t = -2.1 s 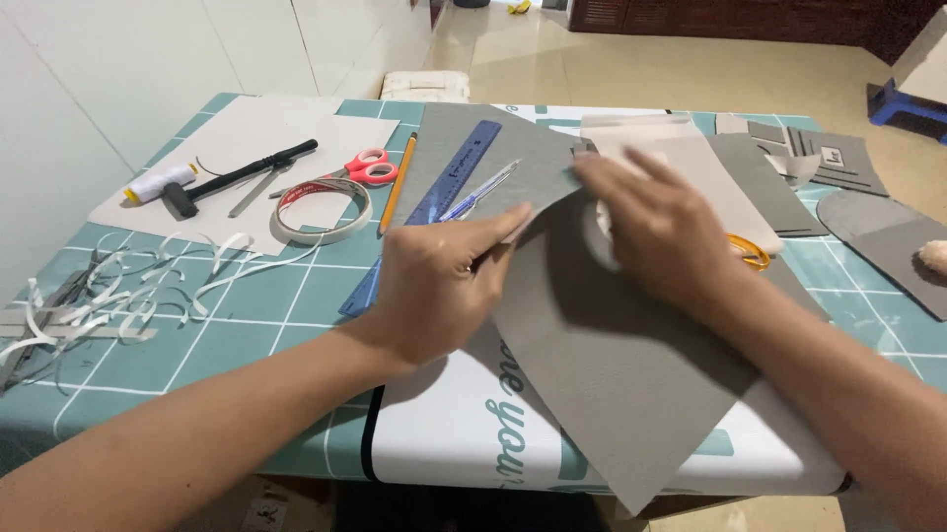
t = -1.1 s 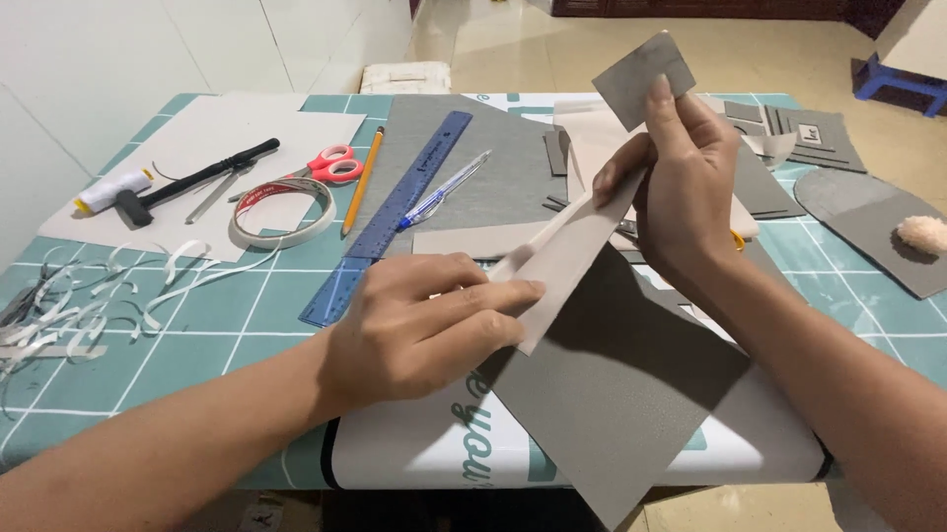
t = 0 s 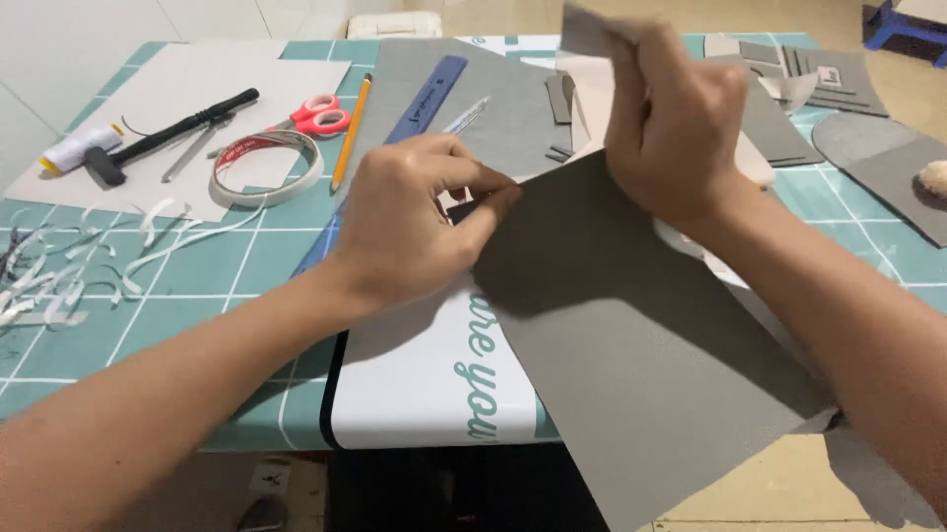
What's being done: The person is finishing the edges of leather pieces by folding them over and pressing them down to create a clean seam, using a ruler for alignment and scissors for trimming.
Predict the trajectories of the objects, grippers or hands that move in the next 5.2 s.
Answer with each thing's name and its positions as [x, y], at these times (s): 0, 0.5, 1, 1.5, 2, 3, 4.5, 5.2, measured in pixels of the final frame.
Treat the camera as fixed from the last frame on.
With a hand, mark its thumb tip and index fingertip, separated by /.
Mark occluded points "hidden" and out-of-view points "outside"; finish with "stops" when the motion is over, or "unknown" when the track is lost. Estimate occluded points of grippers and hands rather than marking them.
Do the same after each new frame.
gray rectangular leather sheet: [644, 347] [635, 321] [609, 289] [557, 273] [580, 331] [522, 296] [549, 170] [547, 202]
small sandpaper square: [595, 33] [618, 36] [592, 45] [564, 55] [531, 65] [587, 56] hidden [466, 154]
left hand: [501, 194]/[516, 193] [485, 180]/[494, 185] [409, 60]/[394, 130] [459, 101]/[475, 148] [515, 179]/[487, 217] [474, 136]/[413, 184] [474, 148]/[476, 147] [459, 135]/[474, 105]
right hand: [629, 49]/[609, 48] [662, 39]/[674, 80] [704, 14]/[724, 76] [701, 32]/[722, 83] [556, 83]/[516, 61] [622, 59]/[628, 83] [640, 43]/[680, 98] [505, 155]/[451, 125]

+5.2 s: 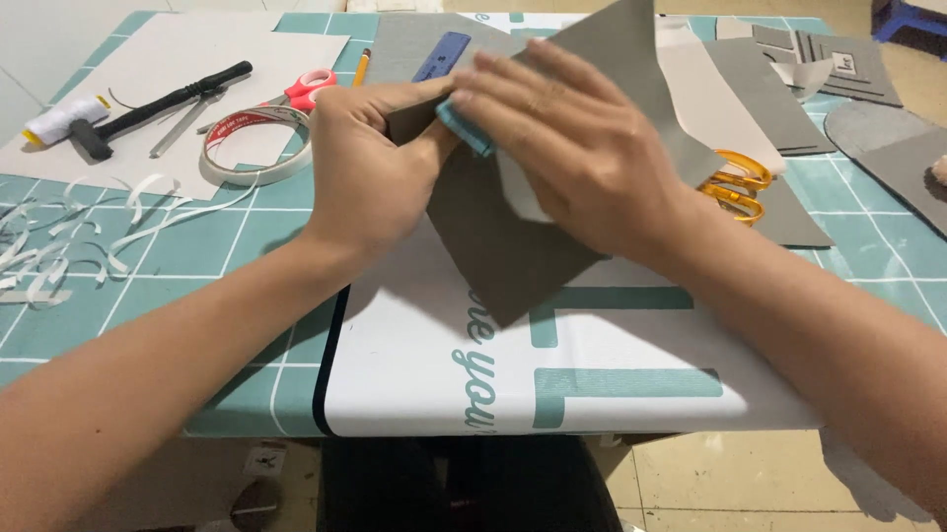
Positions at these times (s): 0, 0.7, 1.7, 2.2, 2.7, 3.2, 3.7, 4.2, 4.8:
gray rectangular leather sheet: [555, 185] [585, 211] [573, 215] [575, 216] [552, 212] [551, 190] [571, 235] [577, 231] [563, 221]
small sandpaper square: [471, 130] [444, 169] [442, 161] [461, 141] [490, 116] [611, 16] [454, 141] [472, 128] [468, 110]
left hand: [463, 112]/[479, 79] [464, 149]/[477, 167] [455, 144]/[427, 184] [450, 137]/[401, 168] [480, 117]/[483, 85] [476, 106]/[479, 86] [474, 158]/[440, 179] [496, 141]/[462, 173] [482, 119]/[491, 131]
right hand: [513, 133]/[456, 99] [479, 166]/[431, 140] [483, 155]/[429, 131] [491, 143]/[451, 106] [533, 119]/[487, 84] [657, 55]/[606, 12] [496, 144]/[447, 114] [500, 134]/[466, 94] [535, 113]/[476, 83]

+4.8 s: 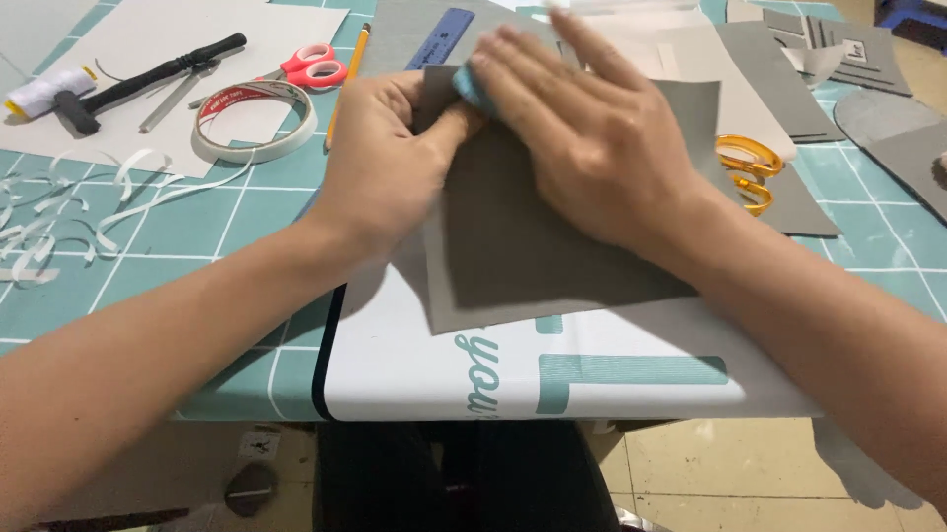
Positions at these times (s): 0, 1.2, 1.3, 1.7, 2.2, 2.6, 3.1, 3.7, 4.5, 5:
gray rectangular leather sheet: [570, 207] [541, 182] [532, 174] [552, 199] [560, 281] [516, 242] [536, 231] [543, 223] [605, 164] [631, 241]
small sandpaper square: [475, 87] [534, 53] [569, 54] [622, 12] [577, 52] [474, 119] [568, 54] outside outside outside
left hand: [488, 97]/[498, 111] [467, 58]/[485, 34] [462, 50]/[478, 24] [445, 87]/[464, 37] [494, 193]/[499, 189] [474, 152]/[469, 162] [480, 151]/[477, 159] [485, 156]/[485, 161] [486, 191]/[482, 142] [515, 224]/[531, 161]
right hand: [545, 92]/[484, 59] [603, 82]/[546, 36] [631, 90]/[571, 38] [656, 14]/[672, 49] [597, 45]/[568, 45] [518, 134]/[494, 122] [618, 74]/[570, 69] outside [712, 11]/[697, 31] [654, 17]/[631, 32]

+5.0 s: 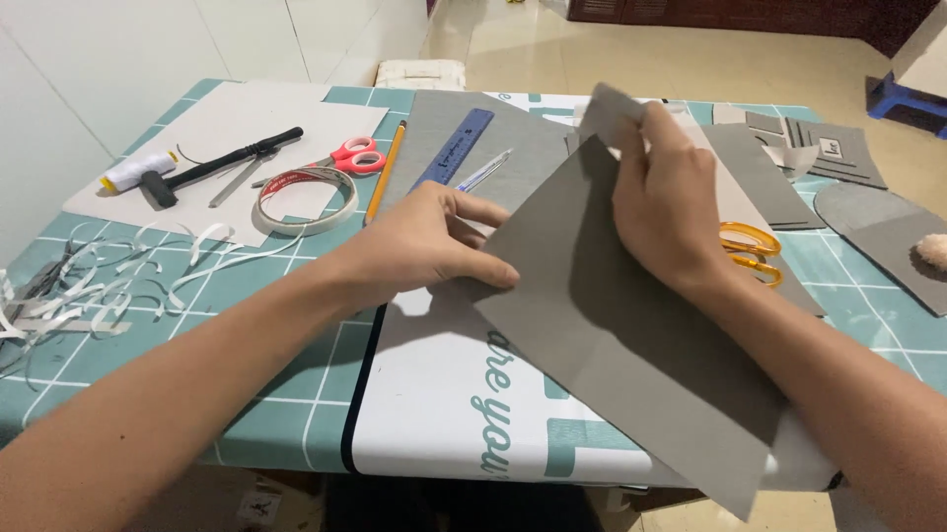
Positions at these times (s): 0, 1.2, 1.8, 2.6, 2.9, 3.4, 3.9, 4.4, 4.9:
gray rectangular leather sheet: [629, 318] [613, 306] [600, 300] [608, 318] [588, 300] [581, 275] [506, 141] outside [471, 220]
small sandpaper square: [610, 114] [551, 154] [648, 124] [602, 100] [630, 92] [666, 81] [738, 55] [254, 280] hidden
long pale pink strip: hidden hidden hidden hidden hidden hidden [566, 266] [473, 242] [473, 242]
left hand: [524, 302]/[539, 247] [505, 207]/[483, 231] [486, 212]/[493, 196] [514, 223]/[525, 202] [482, 164]/[490, 155] [501, 174]/[471, 205] [415, 112]/[404, 103] outside [372, 138]/[344, 80]
right hand: [642, 131]/[625, 140] [607, 159]/[566, 135] [672, 139]/[645, 122] [611, 116]/[587, 107] [653, 107]/[635, 128] [683, 98]/[683, 135] [722, 98]/[697, 101] [275, 243]/[316, 283] [646, 125]/[578, 164]

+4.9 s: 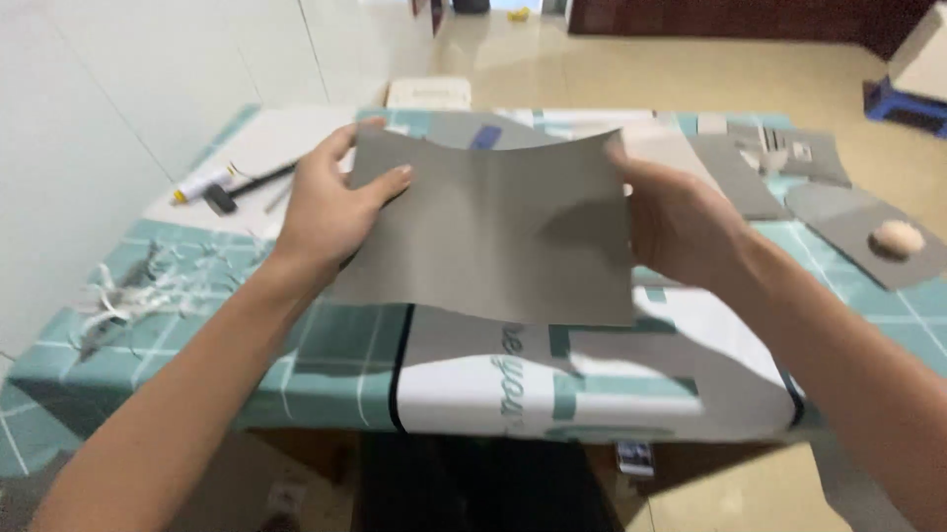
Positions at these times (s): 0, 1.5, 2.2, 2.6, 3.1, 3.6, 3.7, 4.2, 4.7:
gray rectangular leather sheet: [488, 229] [497, 104] [617, 132] [628, 105] [608, 164] [520, 141] [533, 157] [565, 233] [532, 209]
left hand: [413, 167]/[390, 124] [433, 23]/outside [566, 165]/[602, 85] [434, 60]/[423, 101] [535, 131]/[532, 131] [461, 46]/[476, 76] [497, 60]/[501, 95] [561, 160]/[535, 161] [540, 134]/[517, 158]
right hand: [623, 153]/[573, 184] [624, 138]/[589, 128] [632, 123]/[618, 116] [683, 80]/[668, 62] [687, 99]/[684, 36] [606, 136]/[585, 138] [598, 112]/[587, 151] [637, 60]/[582, 128] [554, 183]/[539, 194]

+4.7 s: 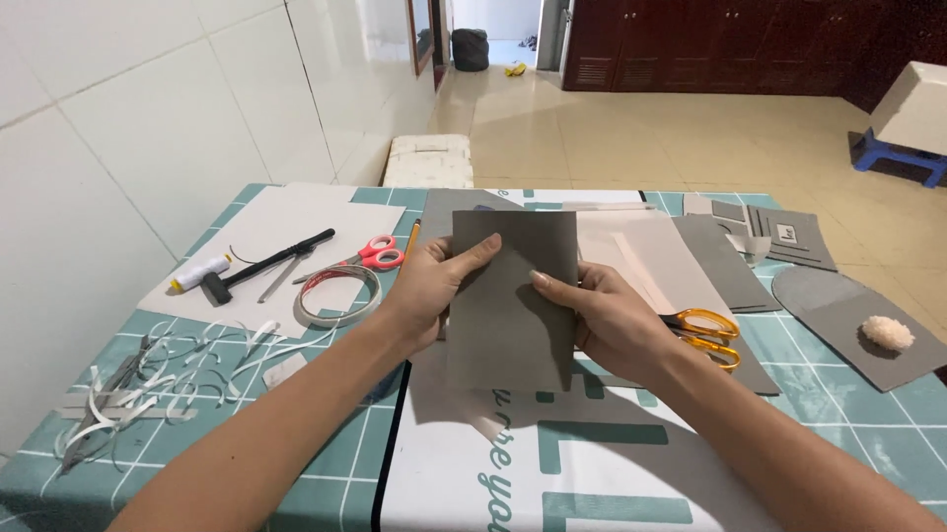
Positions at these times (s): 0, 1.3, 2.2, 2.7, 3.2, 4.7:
gray rectangular leather sheet: [512, 300] [546, 404] stops
long pale pink strip: [462, 411] [462, 411] [462, 411] [462, 411] [364, 378] [273, 336]
left hand: [516, 234]/[497, 247] [530, 338]/[523, 328] [558, 421]/[549, 334] [469, 430]/[466, 380] [336, 370]/[329, 372] [556, 449]/[544, 342]
right hand: [533, 275]/[520, 280] [523, 403]/[529, 333] [539, 464]/[536, 353] [542, 460]/[537, 360] [543, 461]/[520, 377] [566, 438]/[568, 358]

